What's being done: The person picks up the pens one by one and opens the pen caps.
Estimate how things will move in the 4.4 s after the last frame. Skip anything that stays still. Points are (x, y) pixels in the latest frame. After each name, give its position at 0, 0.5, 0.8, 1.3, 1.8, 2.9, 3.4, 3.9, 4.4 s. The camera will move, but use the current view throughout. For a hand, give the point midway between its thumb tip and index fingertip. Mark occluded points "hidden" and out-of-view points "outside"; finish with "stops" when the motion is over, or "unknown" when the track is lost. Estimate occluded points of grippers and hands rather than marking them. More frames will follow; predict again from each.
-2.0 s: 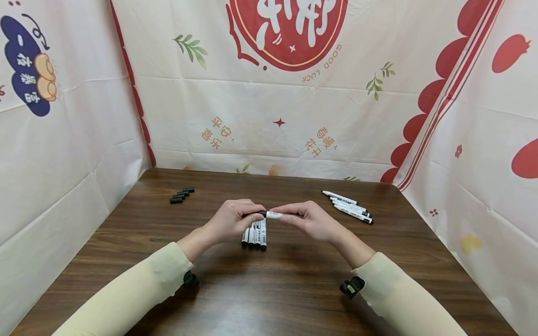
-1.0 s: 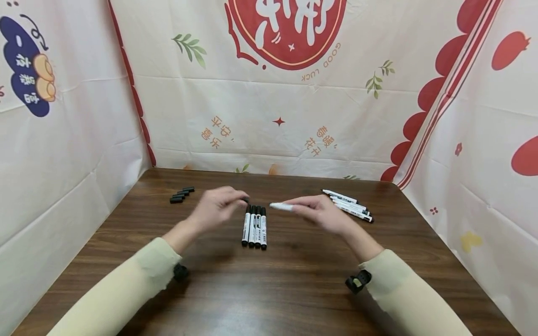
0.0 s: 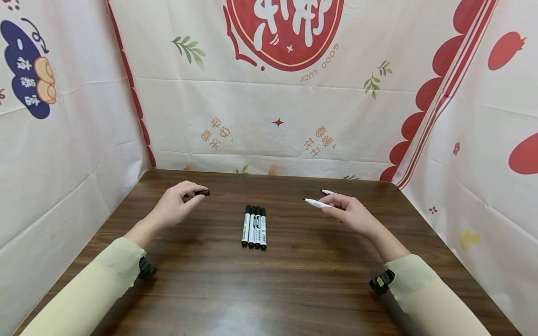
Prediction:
white marker pen: (323, 205) (334, 209) (341, 211) (347, 221) (349, 219) (352, 215) stops
black pen cap: (203, 192) (191, 194) (182, 196) (167, 208) (168, 209) (172, 205) stops
left hand: (214, 193) (202, 195) (191, 198) (177, 210) (175, 209) (178, 205) stops
right hand: (329, 208) (341, 209) (346, 212) (355, 223) (358, 221) (363, 216) stops

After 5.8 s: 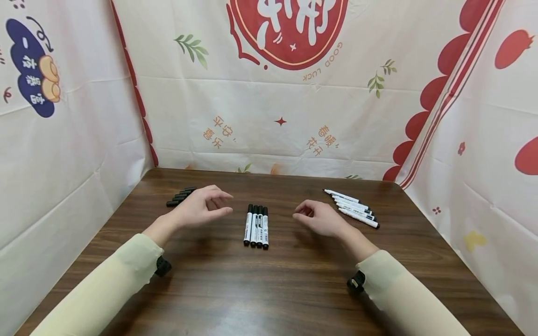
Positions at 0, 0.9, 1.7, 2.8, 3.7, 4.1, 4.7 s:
white marker pen: (266, 231) (266, 230) (284, 223) (278, 219) (275, 218) (275, 218) (286, 214)
black pen cap: (265, 211) (265, 211) (273, 212) (256, 219) (259, 216) (259, 215) (245, 200)
left hand: (240, 206) (252, 222) (252, 221) (265, 220) (271, 219) (271, 219) (260, 206)
right hand: (303, 215) (275, 223) (294, 225) (287, 219) (277, 218) (279, 217) (291, 214)

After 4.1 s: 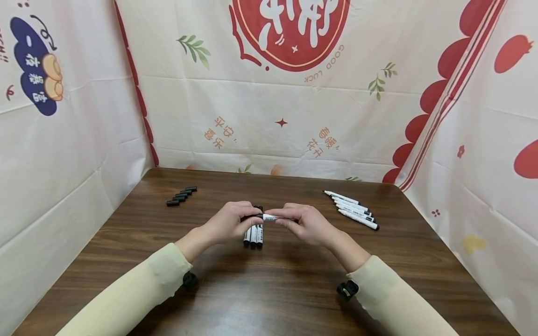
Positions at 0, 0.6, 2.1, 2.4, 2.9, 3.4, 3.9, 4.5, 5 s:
white marker pen: (276, 218) (286, 216) (316, 218) (327, 222) (347, 228) (353, 224) (356, 223) stops
black pen cap: (260, 216) (246, 200) (191, 189) (181, 198) (169, 208) (169, 210) (173, 209) stops
left hand: (272, 220) (260, 207) (201, 191) (189, 198) (178, 208) (176, 210) (179, 209) stops
right hand: (279, 217) (292, 215) (325, 219) (338, 223) (361, 230) (368, 226) (370, 225) stops

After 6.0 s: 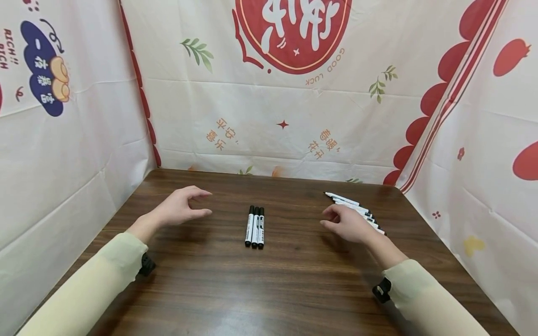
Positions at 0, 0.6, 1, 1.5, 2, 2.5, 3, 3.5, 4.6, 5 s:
white marker pen: (261, 231) (261, 231) (261, 231) (261, 230) (279, 226) (295, 224) (302, 221) (295, 223) (282, 220) (281, 219)
black pen cap: (261, 211) (261, 211) (261, 211) (261, 211) (265, 213) (279, 218) (281, 218) (271, 222) (262, 217) (262, 218)
left hand: (219, 204) (247, 219) (252, 225) (254, 226) (253, 226) (255, 226) (257, 225) (262, 224) (275, 221) (274, 221)
right hand: (330, 219) (298, 223) (278, 223) (272, 222) (286, 225) (304, 227) (308, 223) (300, 223) (285, 221) (285, 219)

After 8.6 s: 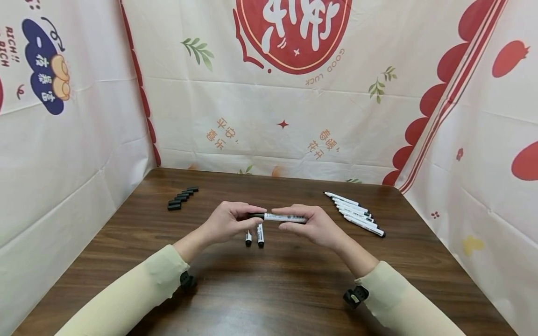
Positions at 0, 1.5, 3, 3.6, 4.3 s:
white marker pen: (284, 218) (302, 214) (344, 217) (354, 232) (360, 232)
black pen cap: (257, 216) (242, 205) (200, 204) (188, 210) (173, 215)
left hand: (273, 218) (255, 208) (211, 206) (197, 211) (178, 215)
right hand: (286, 218) (307, 214) (351, 217) (362, 233) (372, 235)

